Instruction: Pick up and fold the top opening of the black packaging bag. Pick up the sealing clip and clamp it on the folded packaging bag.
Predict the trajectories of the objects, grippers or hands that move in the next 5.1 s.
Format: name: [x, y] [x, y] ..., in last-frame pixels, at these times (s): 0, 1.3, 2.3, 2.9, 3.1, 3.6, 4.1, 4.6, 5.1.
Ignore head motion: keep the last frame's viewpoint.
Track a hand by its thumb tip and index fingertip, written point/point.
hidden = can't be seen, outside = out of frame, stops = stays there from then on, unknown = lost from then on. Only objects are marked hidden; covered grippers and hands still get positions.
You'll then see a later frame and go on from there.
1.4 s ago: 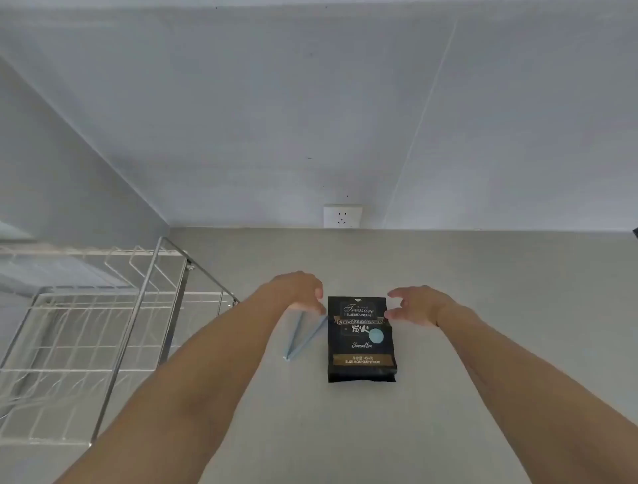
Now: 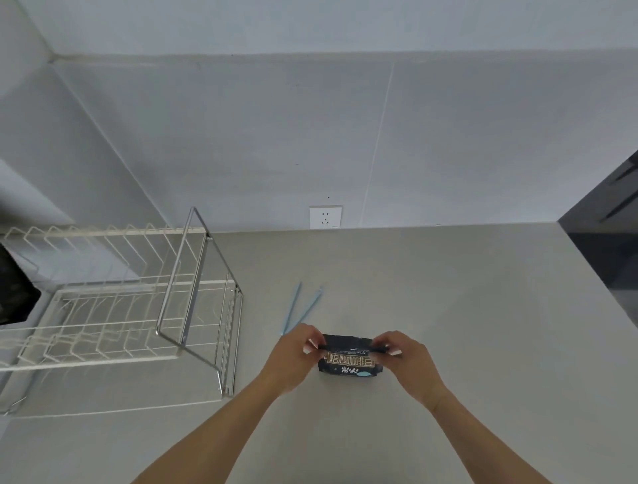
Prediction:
small black coffee bag: [351, 355] [333, 393] [333, 395] [334, 399] [334, 399] [336, 400] [336, 401] [339, 402] [354, 403]
light blue sealing clip: [301, 310] [298, 311] [300, 367] [331, 383] [336, 386] [343, 385] [344, 386] [346, 389] [366, 389]
left hand: [321, 351]/[322, 347] [292, 337]/[288, 320] [273, 390]/[275, 386] [294, 387]/[296, 376] [300, 388]/[302, 377] [312, 389]/[312, 374] [312, 385]/[322, 370] [325, 392]/[327, 375] [369, 389]/[368, 377]
right hand: [374, 357]/[372, 350] [351, 391]/[349, 383] [357, 386]/[357, 382] [360, 393]/[360, 385] [359, 394]/[358, 387] [363, 397]/[361, 389] [366, 405]/[369, 380] [370, 399]/[373, 386] [372, 399]/[377, 384]

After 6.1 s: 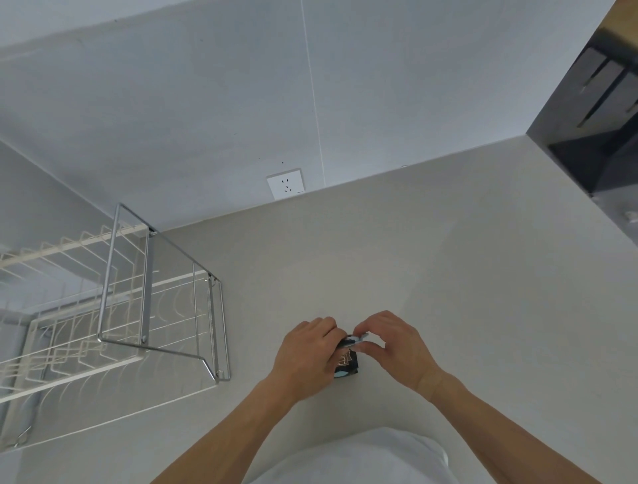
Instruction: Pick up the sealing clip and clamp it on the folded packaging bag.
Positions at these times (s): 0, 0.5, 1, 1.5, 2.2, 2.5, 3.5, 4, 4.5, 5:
small black coffee bag: [341, 358] [337, 361] [331, 360] [335, 361] [314, 363] [313, 364] [314, 369] [316, 371] [316, 368] [332, 365]
light blue sealing clip: [345, 342] [344, 340] [338, 339] [331, 351] [308, 349] [306, 349] [311, 355] [315, 360] [322, 357] [328, 355]
left hand: [345, 344]/[343, 338] [342, 338]/[342, 333] [335, 326]/[338, 329] [326, 336]/[331, 341] [293, 352]/[295, 338] [293, 345]/[296, 335] [298, 345]/[299, 341] [304, 354]/[296, 349] [302, 350]/[297, 345] [322, 350]/[325, 344]
right hand: [353, 343]/[356, 336] [344, 345]/[344, 335] [337, 338]/[337, 332] [342, 352]/[342, 344] [301, 346]/[302, 337] [299, 339]/[297, 341] [305, 346]/[305, 351] [304, 352]/[301, 357] [305, 354]/[300, 351] [326, 360]/[326, 345]

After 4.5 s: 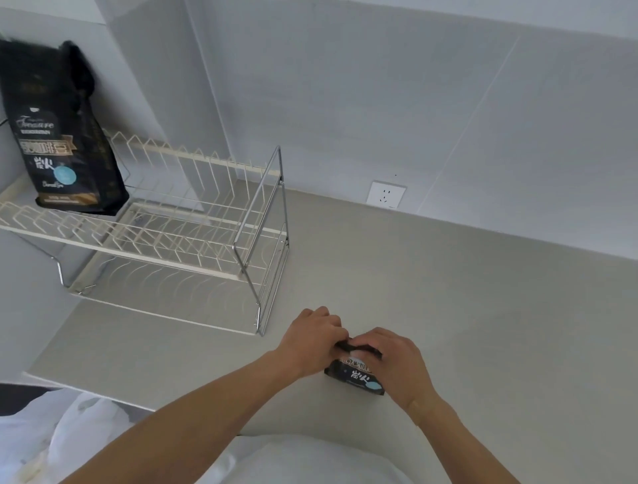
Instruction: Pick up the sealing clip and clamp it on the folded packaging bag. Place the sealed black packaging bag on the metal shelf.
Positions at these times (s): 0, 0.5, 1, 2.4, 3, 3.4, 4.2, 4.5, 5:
small black coffee bag: [355, 368] [373, 374] [365, 366] [350, 312] [103, 43] [115, 130] [161, 174] [164, 178] [169, 170]
light blue sealing clip: [365, 362] [373, 363] [369, 356] [364, 292] [105, 3] [120, 107] [167, 156] [170, 160] [174, 150]
left hand: [349, 346]/[343, 339] [370, 355]/[373, 353] [351, 345]/[360, 340] [320, 308]/[331, 259] [72, 40]/outside [90, 123]/[85, 82] [141, 169]/[137, 134] [145, 191]/[136, 149] [150, 182]/[141, 141]
right hand: [353, 351]/[349, 345] [369, 366]/[375, 353] [387, 364]/[390, 353] [370, 346]/[406, 285] [121, 53]/outside [130, 136]/[154, 93] [172, 180]/[198, 141] [171, 188]/[204, 154] [176, 185]/[202, 148]

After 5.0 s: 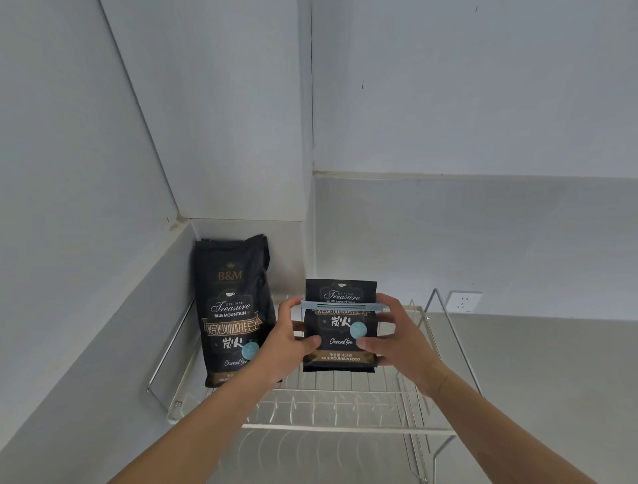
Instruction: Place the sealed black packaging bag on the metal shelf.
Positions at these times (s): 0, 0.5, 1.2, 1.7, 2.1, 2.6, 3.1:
left hand: [319, 339]/[306, 302] [319, 335]/[303, 298] [326, 371]/[318, 305] [325, 354]/[315, 300] [326, 351]/[316, 303] [324, 350]/[310, 296] [326, 342]/[307, 291]
right hand: [357, 341]/[368, 300] [355, 340]/[373, 298] [353, 359]/[370, 307] [355, 355]/[369, 301] [351, 358]/[364, 304] [355, 351]/[368, 303] [351, 342]/[372, 294]

